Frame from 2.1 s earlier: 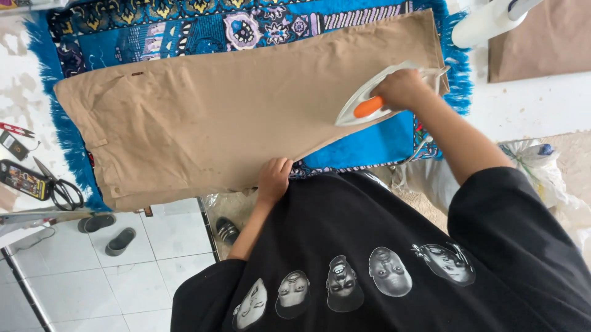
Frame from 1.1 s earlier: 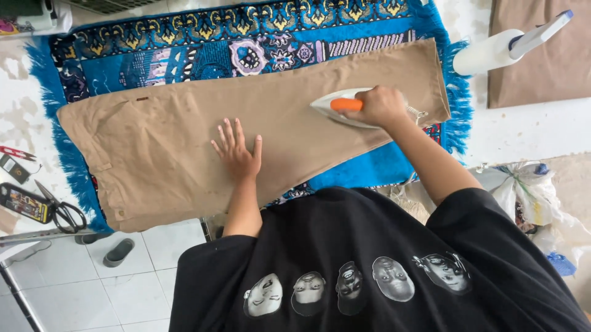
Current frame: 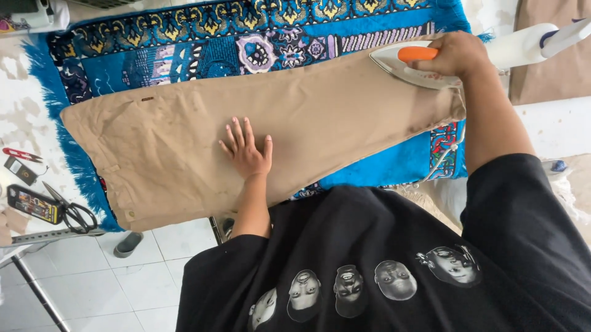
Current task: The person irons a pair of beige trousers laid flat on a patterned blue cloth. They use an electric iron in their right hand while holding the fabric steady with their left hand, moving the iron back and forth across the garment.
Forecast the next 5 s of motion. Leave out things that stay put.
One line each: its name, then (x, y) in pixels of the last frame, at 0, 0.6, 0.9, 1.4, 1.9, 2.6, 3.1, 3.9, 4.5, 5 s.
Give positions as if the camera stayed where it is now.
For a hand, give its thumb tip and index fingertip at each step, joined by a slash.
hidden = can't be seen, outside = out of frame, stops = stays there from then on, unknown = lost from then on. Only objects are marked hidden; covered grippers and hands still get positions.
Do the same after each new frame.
white electric iron with orange handle: (420, 63) (380, 70) (411, 72) (433, 77) (433, 85) (434, 77) (428, 81) (429, 97) (434, 86) (433, 84)
right hand: (411, 62)/(429, 59) (368, 80)/(383, 66) (399, 67)/(414, 68) (439, 49)/(447, 71) (438, 62)/(453, 70) (438, 50)/(449, 59) (438, 51)/(452, 63) (441, 69)/(453, 80) (449, 55)/(453, 73) (447, 54)/(455, 67)

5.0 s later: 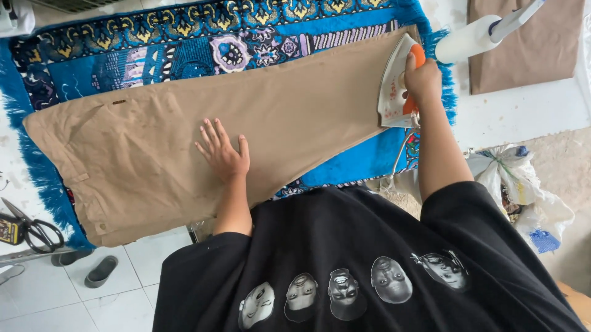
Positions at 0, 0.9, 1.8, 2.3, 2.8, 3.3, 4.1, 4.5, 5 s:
white electric iron with orange handle: (402, 81) (383, 94) (366, 87) (340, 71) (336, 73) (359, 62) (338, 105) (329, 95) (373, 65)
right hand: (411, 52)/(420, 65) (384, 74)/(386, 82) (364, 67)/(367, 74) (331, 52)/(339, 59) (328, 56)/(335, 60) (354, 38)/(361, 45) (333, 93)/(343, 99) (324, 82)/(329, 87) (372, 40)/(378, 49)

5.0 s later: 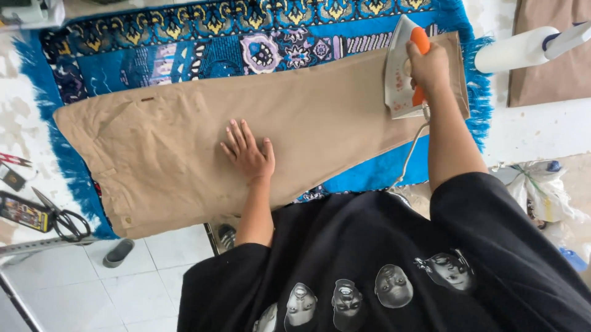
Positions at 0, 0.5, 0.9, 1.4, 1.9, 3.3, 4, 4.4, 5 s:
white electric iron with orange handle: (406, 69) (305, 97) (433, 60) (287, 91) (420, 71) (358, 137) (193, 144) (164, 128) (158, 130)
left hand: (266, 140)/(242, 122) (266, 143)/(242, 124) (266, 139)/(241, 122) (263, 140)/(240, 125) (263, 139)/(241, 123) (214, 225)/(194, 221) (147, 196)/(124, 200) (145, 197)/(130, 200) (131, 203)/(120, 192)
right hand: (409, 43)/(414, 51) (289, 90)/(302, 88) (441, 28)/(444, 44) (261, 81)/(275, 89) (425, 36)/(438, 41) (360, 144)/(360, 134) (182, 146)/(190, 133) (155, 132)/(163, 114) (155, 133)/(159, 118)

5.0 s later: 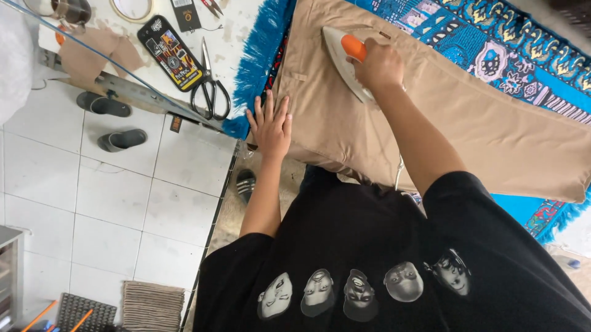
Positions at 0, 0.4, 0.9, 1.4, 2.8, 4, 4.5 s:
white electric iron with orange handle: (356, 63) (356, 138) (347, 64) (346, 127) (352, 76) (358, 150) (392, 87)
left hand: (290, 113)/(287, 96) (284, 115)/(281, 95) (282, 114)/(276, 94) (281, 113)/(276, 94) (272, 114)/(254, 96) stops
right hand: (352, 63)/(366, 53) (354, 146)/(357, 134) (359, 60)/(357, 50) (342, 130)/(350, 122) (364, 78)/(360, 68) (355, 153)/(364, 146) (396, 89)/(404, 74)

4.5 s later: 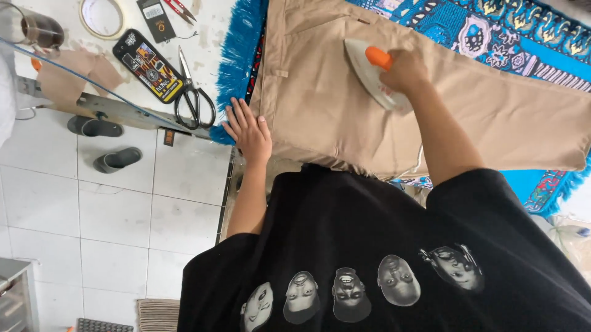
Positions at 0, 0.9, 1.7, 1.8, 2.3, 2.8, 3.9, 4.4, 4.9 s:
white electric iron with orange handle: (377, 74) (316, 79) (342, 137) (346, 140) (318, 65) (342, 76) (326, 110) (314, 80) (306, 72)
right hand: (381, 76)/(387, 59) (327, 82)/(327, 72) (341, 141)/(346, 133) (345, 146)/(353, 138) (337, 77)/(328, 58) (353, 73)/(352, 66) (324, 116)/(334, 108) (326, 86)/(325, 75) (299, 50)/(309, 62)

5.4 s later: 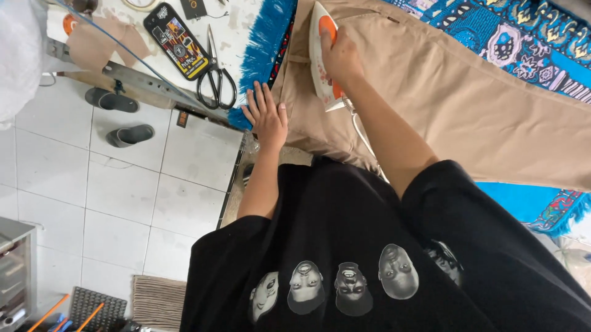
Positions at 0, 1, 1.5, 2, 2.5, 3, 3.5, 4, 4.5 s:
white electric iron with orange handle: (329, 57) (362, 139) (376, 57) (406, 89) (398, 132) (426, 62) (412, 49) (404, 65) (396, 99)
left hand: (283, 102)/(264, 84) (284, 102)/(267, 83) (281, 101)/(266, 82) (282, 103)/(267, 84) (282, 103)/(267, 83) (281, 102)/(263, 81) (295, 105)/(263, 81) stops
right hand: (315, 30)/(328, 42) (354, 139)/(365, 136) (372, 38)/(383, 50) (407, 79)/(421, 79) (398, 124)/(405, 132) (444, 28)/(441, 52) (428, 11)/(425, 35) (416, 36)/(413, 59) (402, 78)/(405, 99)

